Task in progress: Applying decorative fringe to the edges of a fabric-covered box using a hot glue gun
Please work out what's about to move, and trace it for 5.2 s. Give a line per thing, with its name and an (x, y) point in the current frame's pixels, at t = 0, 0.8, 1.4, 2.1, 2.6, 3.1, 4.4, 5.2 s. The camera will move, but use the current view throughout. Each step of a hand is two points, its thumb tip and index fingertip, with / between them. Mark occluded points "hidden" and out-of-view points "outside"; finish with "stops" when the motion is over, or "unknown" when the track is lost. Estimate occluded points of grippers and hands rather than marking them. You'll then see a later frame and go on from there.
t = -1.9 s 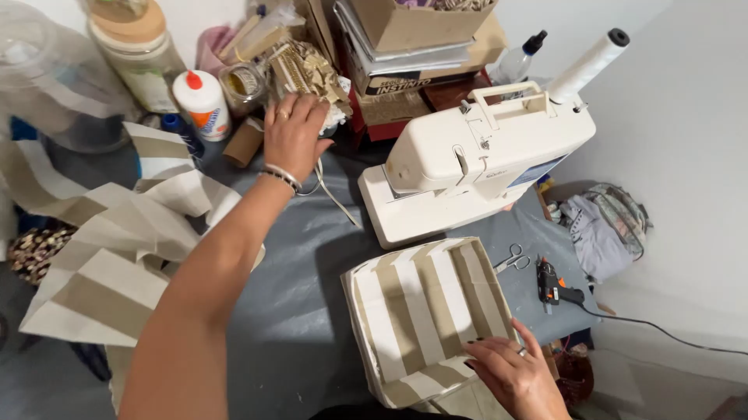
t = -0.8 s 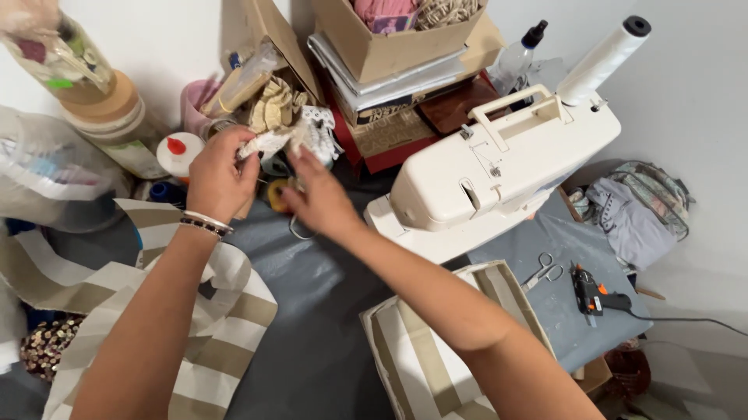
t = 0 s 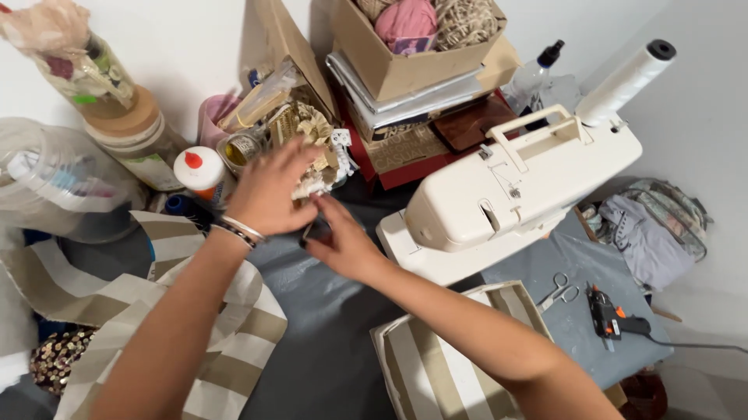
cream fringe trim on a blue card: hidden hidden hidden (178, 45) (104, 5) (239, 37) outside outside
brown paper bag: (286, 52) (286, 52) (286, 52) (242, 51) (279, 91) stops
left hand: (309, 202)/(315, 148) (268, 77)/(249, 89) (269, 88)/(269, 77) (166, 59)/(145, 16) (42, 4)/outside outside outside outside
right hand: (306, 245)/(311, 198) (382, 346)/(364, 331) (379, 352)/(363, 333) (385, 367)/(368, 350) (412, 405)/(393, 386) (445, 419)/(432, 383) outside outside

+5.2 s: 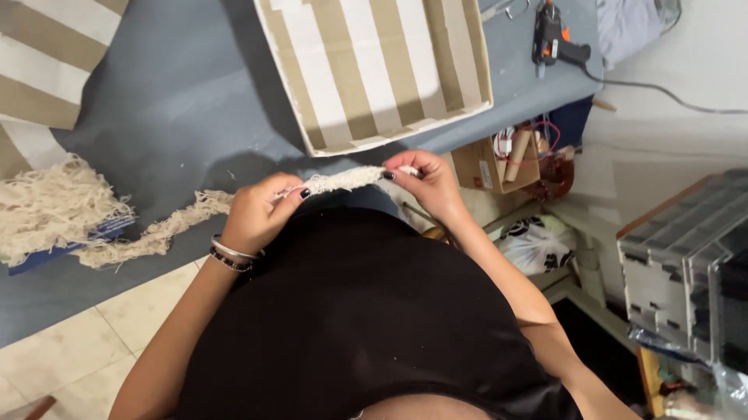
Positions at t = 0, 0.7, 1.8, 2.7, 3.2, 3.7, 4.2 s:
cream fringe trim on a blue card: (58, 212) (57, 213) (84, 177) hidden hidden hidden hidden
left hand: (303, 194)/(306, 185) (301, 171)/(306, 165) (193, 169)/(194, 161) unknown
right hand: (382, 172)/(385, 158) (414, 152)/(418, 140) (410, 168)/(403, 171) unknown

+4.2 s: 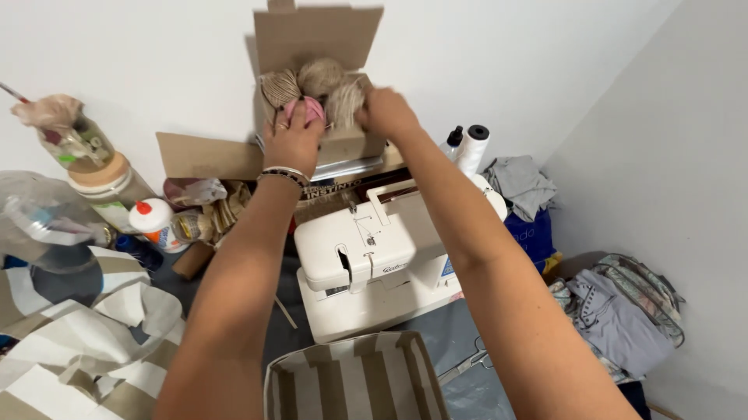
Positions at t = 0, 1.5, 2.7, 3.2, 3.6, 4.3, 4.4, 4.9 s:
beige and white twine ball: (345, 103) outside outside outside outside outside outside outside
left hand: (310, 141)/(318, 125) outside outside outside outside outside outside outside
right hand: (357, 114)/(365, 102) outside outside outside outside outside outside outside

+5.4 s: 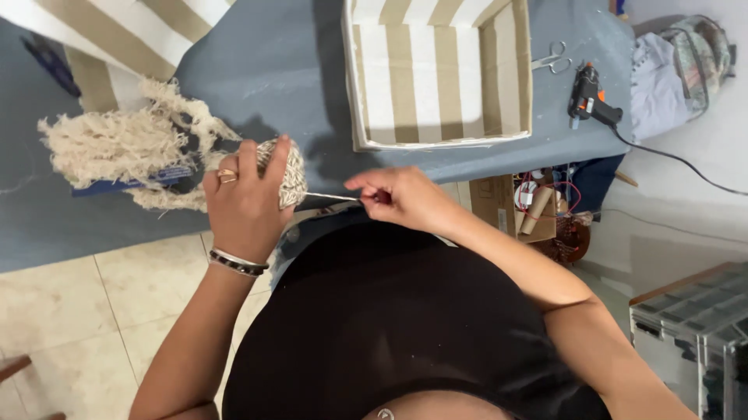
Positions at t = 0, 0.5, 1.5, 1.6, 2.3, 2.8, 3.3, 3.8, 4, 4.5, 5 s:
beige and white twine ball: (283, 173) (291, 142) (291, 142) (291, 142) (291, 142) (291, 142) (291, 142) (291, 142) (306, 150) (269, 144) outside
left hand: (281, 205)/(283, 142) (365, 157)/(372, 145) (368, 148)/(370, 144) (368, 143)/(368, 139) (367, 148)/(375, 140) (360, 146)/(365, 142) (364, 145)/(373, 139) (359, 146)/(364, 135) (338, 168)/(332, 137) (276, 163)/(233, 123) (311, 18)/outside
right hand: (365, 203)/(353, 187) (434, 160)/(436, 152) (443, 143)/(450, 146) (445, 140)/(452, 144) (440, 149)/(441, 147) (434, 148)/(438, 147) (448, 152)/(448, 147) (447, 148)/(443, 143) (420, 179)/(415, 178) (401, 177)/(389, 154) (454, 96)/(447, 92)

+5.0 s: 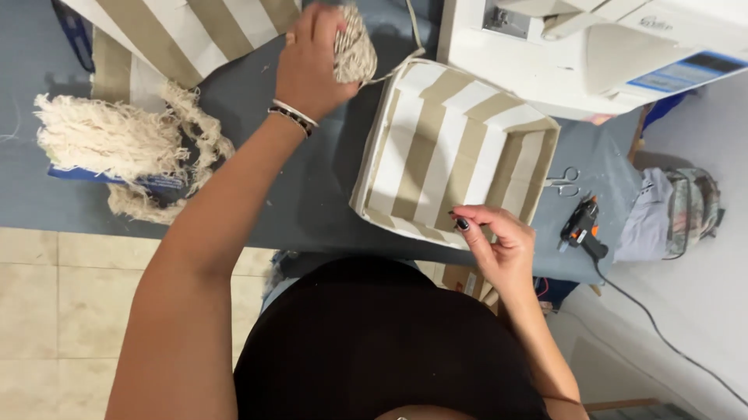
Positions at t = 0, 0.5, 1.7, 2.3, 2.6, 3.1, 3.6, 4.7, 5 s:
striped fabric-covered box: (456, 157) (447, 210) stops
cream fringe trim on a blue card: (111, 140) (111, 140) (115, 155) (56, 192) (63, 195) (135, 159) (160, 161) (166, 170) (172, 173)
beige and white twine ball: (349, 47) (332, 79) stops
left hand: (354, 84)/(336, 37) (272, 192)/(268, 176) (218, 221)/(178, 206) (208, 264)/(191, 221) (209, 256)/(206, 247) (288, 245)/(280, 246) (258, 206)/(277, 218) (347, 231)/(352, 229) (355, 243)/(359, 241)
right hand: (464, 222)/(459, 214) (467, 202)/(463, 191) (227, 170)/(204, 157) (188, 250)/(175, 229) (374, 285)/(359, 256) (438, 267)/(437, 259) (411, 274)/(410, 266) (415, 263)/(412, 255) (365, 262)/(369, 245)

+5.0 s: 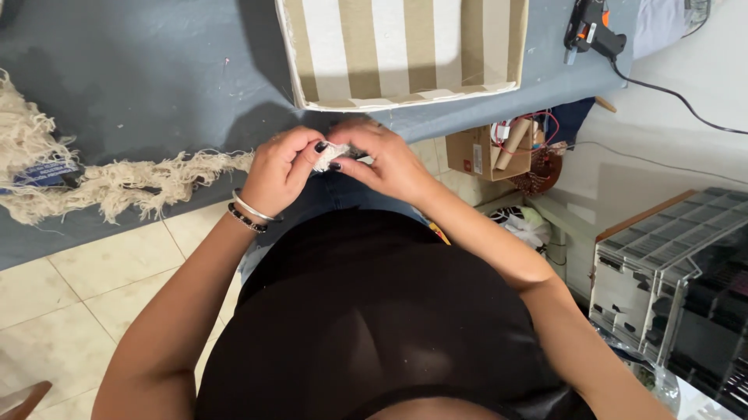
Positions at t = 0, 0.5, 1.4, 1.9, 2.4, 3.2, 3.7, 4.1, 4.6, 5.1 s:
cream fringe trim on a blue card: (29, 140) (25, 141) (21, 141) (22, 143) (3, 156) outside (38, 184) (95, 180) (128, 179) (141, 193)
left hand: (318, 144)/(323, 141) (312, 165)/(317, 145) (362, 163)/(366, 150) (341, 179)/(349, 165) (325, 186)/(328, 177) (365, 206)/(372, 180) (439, 175)/(445, 171) (463, 175)/(474, 159) (489, 160)/(495, 152) (482, 156)/(483, 150)
right hand: (337, 161)/(334, 138) (372, 162)/(364, 139) (376, 156)/(373, 150) (425, 162)/(408, 151) (370, 173)/(373, 177) (425, 193)/(416, 173) (481, 190)/(482, 186) (497, 172)/(484, 158) (506, 168)/(503, 180) (489, 185)/(483, 153)

